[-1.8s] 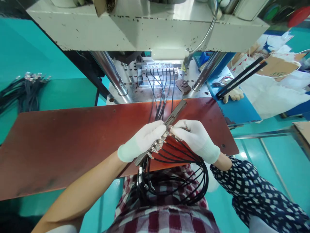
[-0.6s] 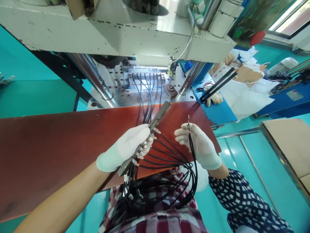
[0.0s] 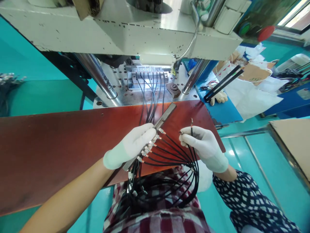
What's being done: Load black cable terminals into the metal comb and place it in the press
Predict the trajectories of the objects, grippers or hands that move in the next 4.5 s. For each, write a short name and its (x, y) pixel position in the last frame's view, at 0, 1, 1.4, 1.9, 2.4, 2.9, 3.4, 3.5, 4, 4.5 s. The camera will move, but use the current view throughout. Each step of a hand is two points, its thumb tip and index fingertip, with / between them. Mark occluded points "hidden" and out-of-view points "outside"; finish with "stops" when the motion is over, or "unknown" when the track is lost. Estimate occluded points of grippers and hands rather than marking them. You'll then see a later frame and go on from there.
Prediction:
black cable bundle with terminals: (184, 162) (178, 160) (178, 158) (180, 159) (177, 159) (177, 161) (174, 161) (173, 161) stops
left hand: (155, 130)/(154, 140) (158, 134)/(150, 143) (156, 131)/(150, 139) (156, 130)/(150, 140) (157, 131)/(150, 141) (156, 130)/(147, 141) stops
right hand: (181, 135)/(181, 132) (172, 126)/(175, 124) (182, 118)/(175, 122) (171, 124)/(176, 137) (173, 124)/(171, 128) (167, 149)/(167, 150) (166, 130)/(168, 135) (166, 131)/(168, 136) (161, 135)/(165, 141) (160, 135)/(163, 141)

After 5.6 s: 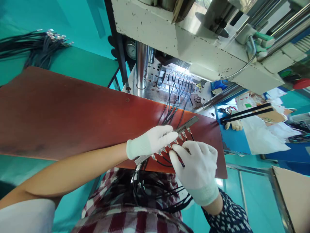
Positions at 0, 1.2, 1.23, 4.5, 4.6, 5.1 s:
metal comb bar: (167, 140) (170, 138) (170, 138) (157, 125) stops
black cable bundle with terminals: (184, 173) (184, 163) (184, 163) (199, 159) stops
metal comb bar: (180, 79) (180, 79) (180, 79) hidden (157, 101) (164, 106)
small plastic scrap: hidden hidden hidden (164, 108) (164, 108) (238, 181)
left hand: (179, 133)/(168, 142) (177, 131)/(164, 139) (177, 131)/(164, 139) (123, 82)/(118, 69) (151, 101)/(155, 93) (157, 107)/(157, 103)
right hand: (176, 148)/(177, 151) (159, 158)/(159, 160) (158, 158)/(159, 160) (167, 107)/(170, 105) (168, 105)/(168, 103) (251, 182)/(234, 179)

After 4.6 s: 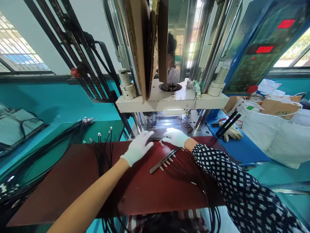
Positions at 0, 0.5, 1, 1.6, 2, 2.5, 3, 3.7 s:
metal comb bar: (163, 161) (163, 161) (163, 161) (167, 156) (168, 153) (164, 161) (166, 162) (167, 164)
black cable bundle with terminals: (196, 178) (196, 178) (196, 178) (193, 179) (186, 173) (184, 173) (182, 171) (184, 173)
metal comb bar: (155, 138) (163, 140) (165, 140) stops
small plastic scrap: (161, 142) (273, 200) hidden hidden hidden hidden hidden hidden
left hand: (148, 141)/(150, 134) (155, 144)/(155, 140) (160, 143)/(158, 138) (170, 155)/(169, 155) (169, 153)/(173, 148) (170, 154)/(174, 148) stops
right hand: (162, 139)/(164, 137) (284, 194)/(270, 199) (269, 184)/(263, 179) (184, 156)/(184, 155) (178, 154)/(181, 157) (178, 153)/(181, 157) (178, 155)/(179, 160) (184, 156)/(180, 151)

